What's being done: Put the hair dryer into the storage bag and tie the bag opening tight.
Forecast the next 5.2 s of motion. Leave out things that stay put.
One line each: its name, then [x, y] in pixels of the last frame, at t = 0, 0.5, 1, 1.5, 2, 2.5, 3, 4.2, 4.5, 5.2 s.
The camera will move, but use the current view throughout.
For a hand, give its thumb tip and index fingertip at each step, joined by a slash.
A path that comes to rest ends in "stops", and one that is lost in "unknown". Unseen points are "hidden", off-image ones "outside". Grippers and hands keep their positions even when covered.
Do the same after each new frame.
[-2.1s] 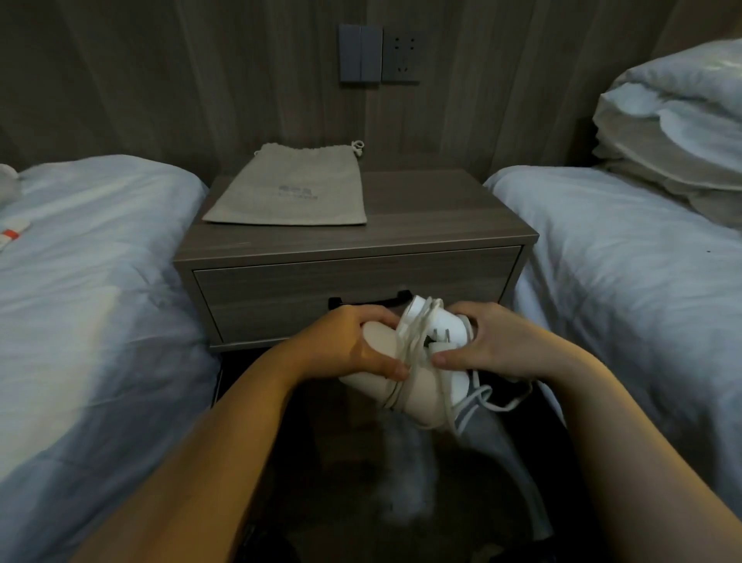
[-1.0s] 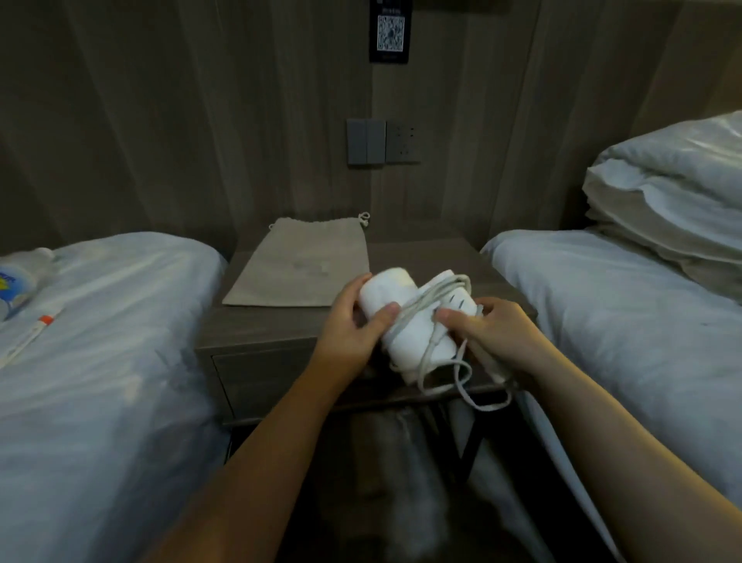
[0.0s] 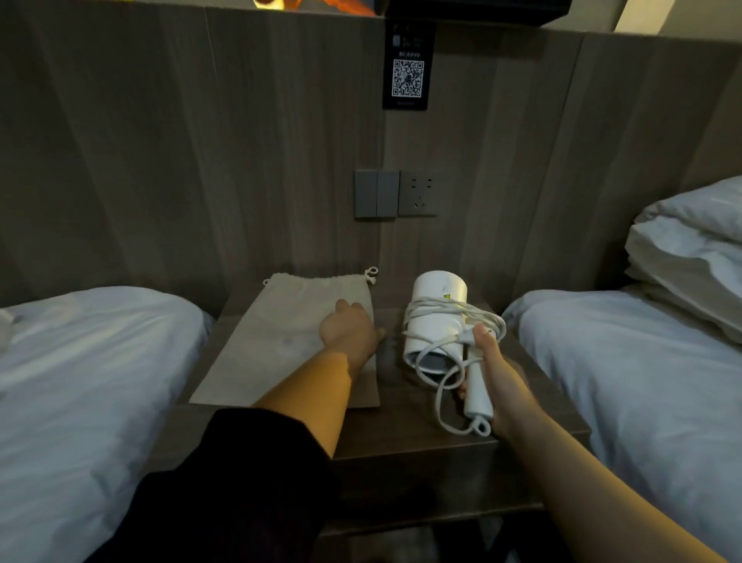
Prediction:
white hair dryer with cord: [442, 325] [470, 317] [458, 329] [453, 353] [442, 398] [411, 438] [432, 428] [430, 429] [429, 415] [433, 401]
beige drawstring storage bag: [294, 339] [302, 331] [281, 334] [324, 343] [312, 348] [296, 363] [366, 355] [417, 349] [395, 351] [390, 340]
left hand: [380, 325]/[353, 313] [350, 321]/[357, 315] [331, 353]/[321, 349] [365, 421]/[354, 409] [347, 363]/[341, 383] [388, 350]/[381, 357] [379, 429]/[373, 426] [421, 380]/[419, 382] [367, 415]/[357, 397] [378, 407]/[372, 412]
right hand: [470, 330]/[456, 350] [505, 317]/[472, 330] [496, 328]/[463, 348] [492, 351]/[470, 380] [484, 390]/[469, 424] [433, 430]/[439, 466] [463, 402]/[462, 443] [449, 392]/[461, 432] [456, 380]/[459, 417] [466, 368]/[457, 401]

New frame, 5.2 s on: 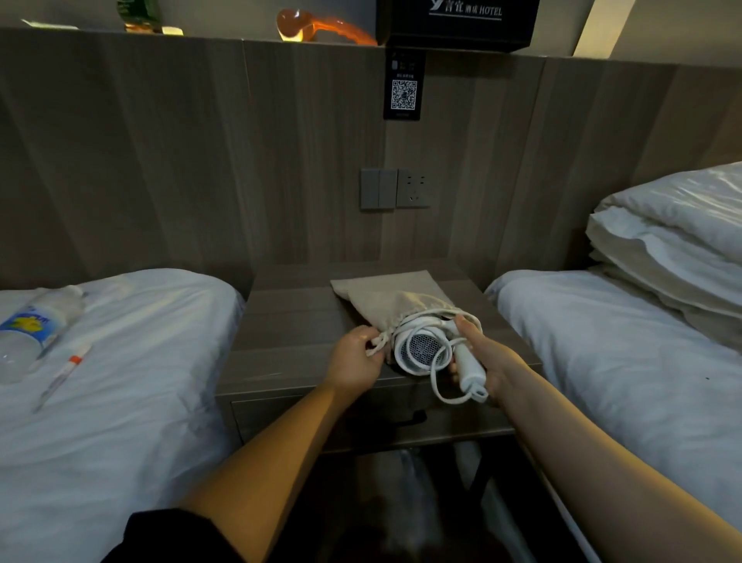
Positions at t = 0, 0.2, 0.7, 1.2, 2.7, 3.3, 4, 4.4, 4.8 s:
white hair dryer with cord: [427, 345] [431, 338] [422, 354] [438, 348] [450, 349] [433, 346] hidden hidden hidden
beige drawstring storage bag: [394, 298] [387, 308] [405, 301] [376, 296] [394, 302] [422, 311] [425, 288] [422, 262] [424, 260]
left hand: [387, 345]/[382, 350] [394, 365]/[393, 369] [420, 305]/[412, 292] [446, 286]/[440, 297] [460, 370]/[428, 300] [391, 338]/[376, 317] [372, 206]/[367, 229] [366, 150]/[359, 165] [354, 159]/[357, 166]
right hand: [451, 317]/[444, 342] [458, 314]/[447, 337] [432, 318]/[439, 342] [430, 313]/[436, 334] [469, 348]/[476, 351] [453, 361]/[477, 370] [495, 233]/[494, 259] [504, 159]/[499, 183] [515, 150]/[512, 171]

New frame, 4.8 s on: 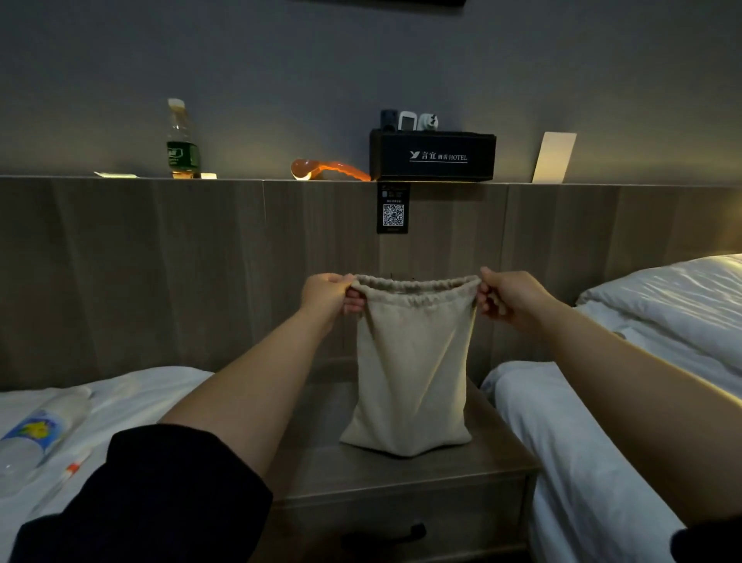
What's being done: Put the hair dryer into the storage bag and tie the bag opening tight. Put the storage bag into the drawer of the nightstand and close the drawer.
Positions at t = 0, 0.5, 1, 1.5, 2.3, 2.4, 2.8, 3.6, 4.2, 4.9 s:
beige drawstring storage bag: [410, 366] [413, 372] [413, 380] [413, 380] [417, 393] [415, 394] [432, 406] [422, 423] [452, 511] outside
wooden nightstand drawer: [383, 526] [383, 526] [383, 526] [383, 526] [383, 526] [383, 526] [383, 526] [383, 526] [383, 526] [383, 560]
left hand: [348, 278]/[351, 285] [339, 280]/[346, 286] [388, 306]/[385, 284] [364, 298]/[361, 303] [343, 316]/[352, 319] [348, 324]/[358, 334] [411, 359]/[405, 376] [402, 382]/[412, 380] [419, 448]/[427, 449] [402, 541]/[390, 553]
right hand: [481, 271]/[480, 289] [467, 272]/[472, 266] [427, 317]/[440, 317] [472, 293]/[475, 311] [424, 325]/[433, 344] [431, 323]/[423, 341] [449, 335]/[451, 350] [447, 416]/[435, 381] [474, 458]/[488, 465] [518, 541]/[531, 548]

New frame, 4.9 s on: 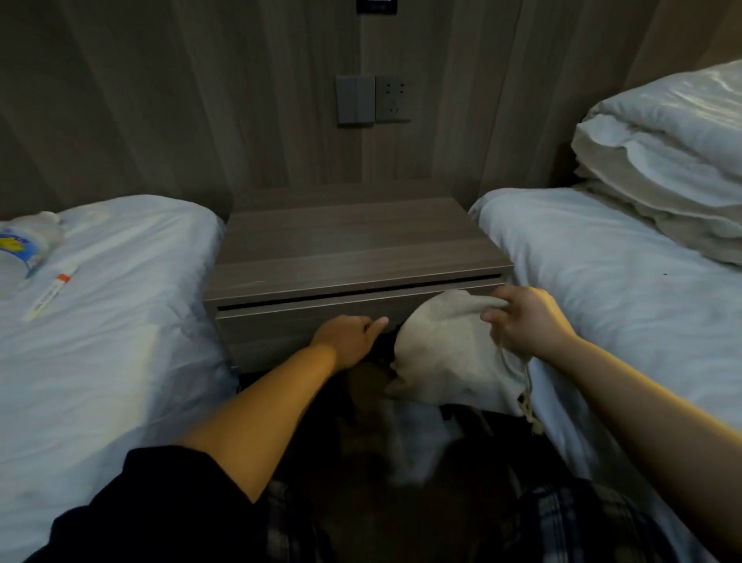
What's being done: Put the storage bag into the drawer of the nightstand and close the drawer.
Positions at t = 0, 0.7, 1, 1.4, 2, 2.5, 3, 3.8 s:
beige drawstring storage bag: [457, 353] [427, 320] [416, 321] [413, 334] [396, 337] [388, 335] [387, 337] [377, 313]
wooden nightstand drawer: [365, 323] [377, 408] [377, 408] [377, 408] [377, 408] [377, 408] [377, 408] [375, 363]
left hand: [384, 320]/[374, 332] [345, 267]/[364, 307] [325, 279]/[366, 321] [368, 282]/[371, 303] [367, 318]/[358, 325] [367, 350]/[368, 344] [366, 334]/[357, 314] [372, 342]/[368, 325]
right hand: [484, 313]/[495, 317] [475, 277]/[480, 280] [466, 295]/[470, 299] [473, 318]/[475, 324] [419, 309]/[420, 327] [425, 341]/[417, 318] [414, 326]/[407, 322] [419, 337]/[421, 333]

